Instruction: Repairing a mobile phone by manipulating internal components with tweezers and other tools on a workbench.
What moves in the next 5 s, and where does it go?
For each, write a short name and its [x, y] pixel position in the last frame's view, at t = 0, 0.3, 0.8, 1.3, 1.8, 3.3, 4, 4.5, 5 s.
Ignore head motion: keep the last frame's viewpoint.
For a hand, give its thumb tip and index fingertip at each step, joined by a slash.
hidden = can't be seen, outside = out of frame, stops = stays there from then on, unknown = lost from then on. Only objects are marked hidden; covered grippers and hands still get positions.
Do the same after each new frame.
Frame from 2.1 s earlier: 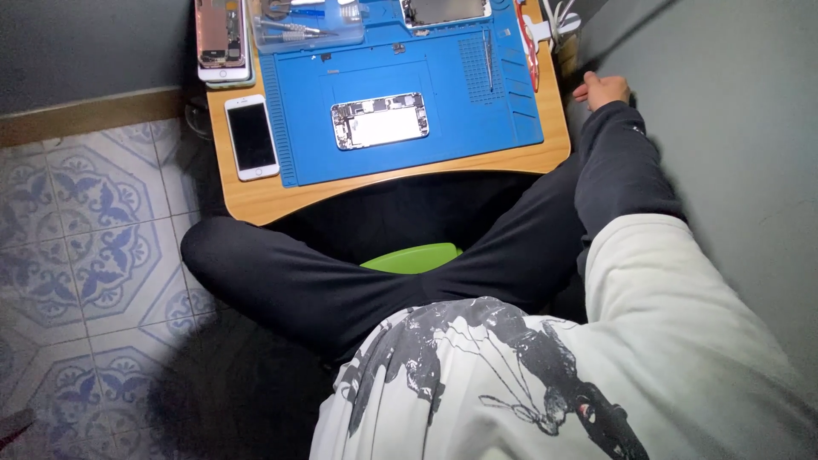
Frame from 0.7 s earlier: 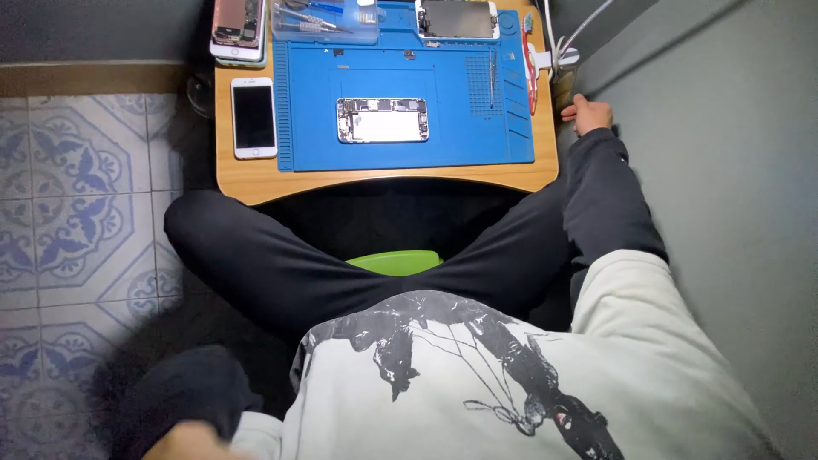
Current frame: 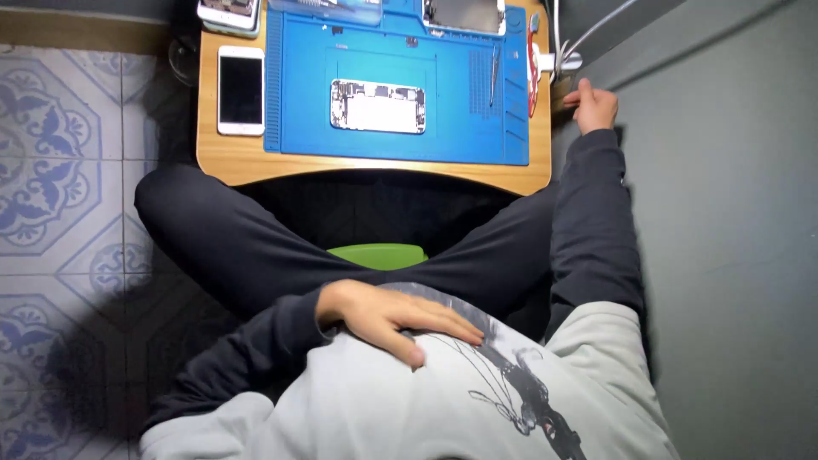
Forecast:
opened phone chassis with exposed internals: [378, 106] [378, 106] [378, 106] [378, 106] [383, 99] [370, 36] [361, 36] [364, 36] outside
metal tweezers: [493, 77] [493, 77] [493, 77] [493, 77] hidden [427, 81] [411, 85] [407, 86] [423, 52]
left hand: [420, 367]/[476, 343] [447, 344]/[486, 344] [474, 413]/[541, 383] [458, 414]/[531, 406] [389, 124]/[396, 86] [375, 74]/[355, 38] [360, 66]/[357, 58] [361, 67]/[357, 59] [306, 21]/outside
right hand: [583, 78]/[566, 99] [592, 78]/[574, 99] [673, 62]/[635, 79] [507, 59]/[512, 68] [493, 61]/[495, 53] [416, 73]/[406, 58] [388, 86]/[388, 83] [385, 87]/[384, 83] [399, 53]/[401, 48]

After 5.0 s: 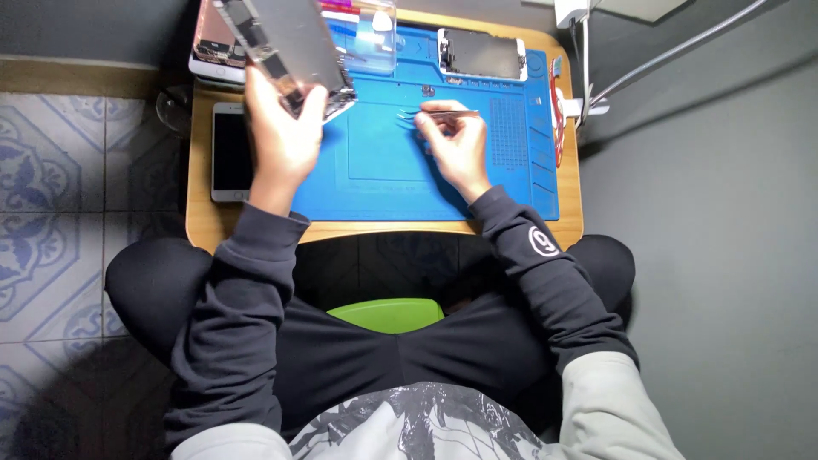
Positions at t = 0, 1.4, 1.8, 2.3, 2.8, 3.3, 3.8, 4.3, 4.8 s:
opened phone chassis with exposed internals: [289, 49] [302, 52] [372, 93] [376, 99] stops
metal tweezers: [445, 114] [426, 110] [462, 162] [469, 159] [447, 170] [463, 162] [463, 161] [462, 161] [442, 161]
left hand: [315, 87]/[285, 58] [316, 92]/[292, 64] [375, 125]/[365, 103] [380, 130]/[375, 111] stops
right hand: [418, 116]/[420, 109] [404, 109]/[403, 106] [442, 163]/[442, 160] [449, 158]/[449, 152] [432, 166]/[432, 161] [442, 160]/[441, 159] [442, 160]/[441, 158] [441, 160]/[440, 159] [420, 160]/[419, 156]

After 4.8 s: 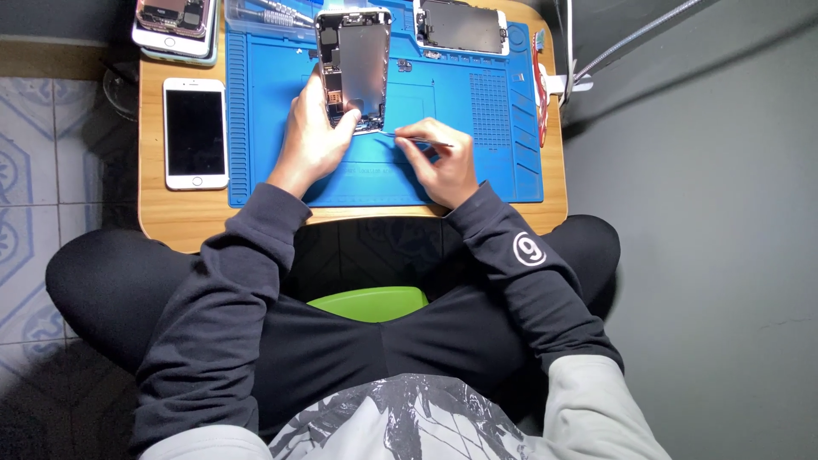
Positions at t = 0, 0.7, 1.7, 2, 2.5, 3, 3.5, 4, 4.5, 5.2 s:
opened phone chassis with exposed internals: [354, 72] [357, 73] [362, 74] [360, 74] [357, 72] [358, 70] [358, 72] [362, 76] [368, 83] [357, 77]
metal tweezers: [422, 139] [405, 142] [406, 138] [421, 136] [523, 82] [508, 92] [504, 102] stops
left hand: [353, 107]/[346, 90] [354, 108]/[346, 94] [355, 108]/[348, 98] [355, 107]/[348, 97] [372, 122]/[348, 86] [369, 120]/[351, 81] [369, 121]/[354, 87] [363, 121]/[350, 93] [365, 125]/[351, 98] [362, 128]/[344, 89]
right hand: [398, 139]/[396, 134] [384, 142]/[383, 136] [387, 138]/[384, 134] [395, 135]/[393, 132] [536, 86]/[527, 67] [508, 92]/[511, 77] [500, 101]/[505, 85] [404, 36]/[388, 20] [311, 8]/outside [429, 110]/[442, 103]

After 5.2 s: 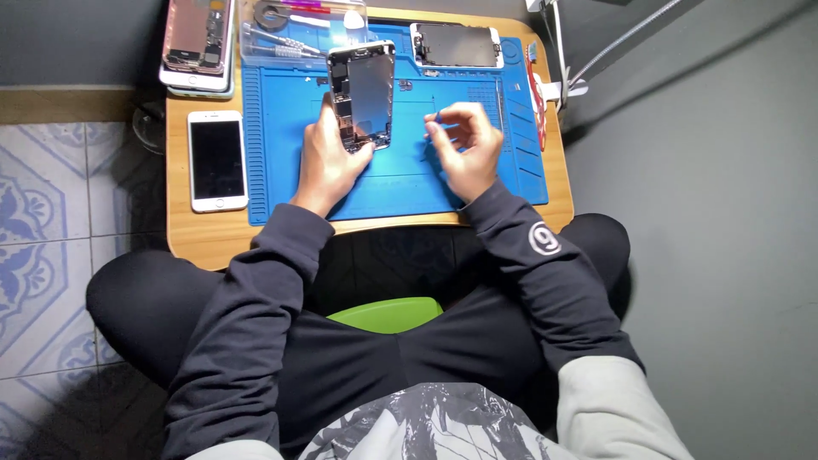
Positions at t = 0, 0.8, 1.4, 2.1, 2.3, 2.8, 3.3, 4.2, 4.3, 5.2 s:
small blue screwdriver: [445, 124] [419, 124] [401, 121] [400, 120] [398, 120] [397, 120] [398, 120] [384, 124] stops
right hand: [430, 122]/[441, 115] [409, 137]/[433, 106] [389, 136]/[411, 108] [388, 135]/[409, 110] [387, 136]/[408, 110] [387, 135]/[406, 110] [387, 135]/[405, 109] [383, 120]/[386, 112] [380, 121]/[390, 113] [382, 119]/[375, 107]

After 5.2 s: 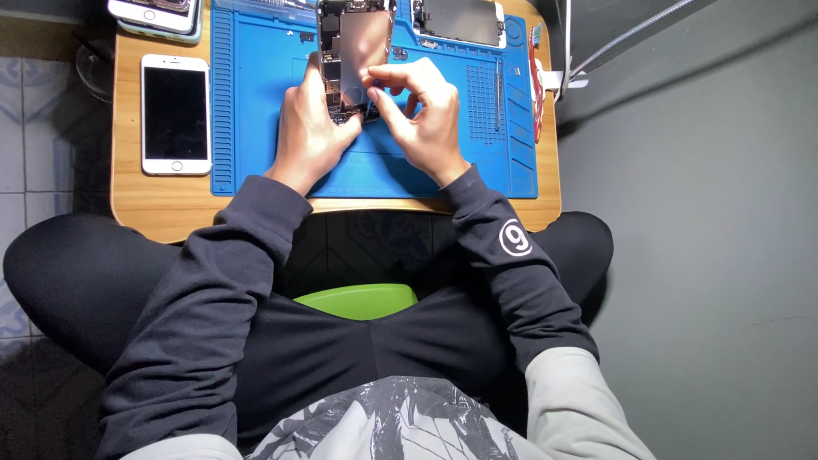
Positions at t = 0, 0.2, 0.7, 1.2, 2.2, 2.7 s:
right hand: [372, 88]/[367, 73] [364, 91]/[374, 80] [366, 85]/[370, 67] [369, 82]/[378, 70] [374, 90]/[378, 86] [372, 86]/[375, 80]

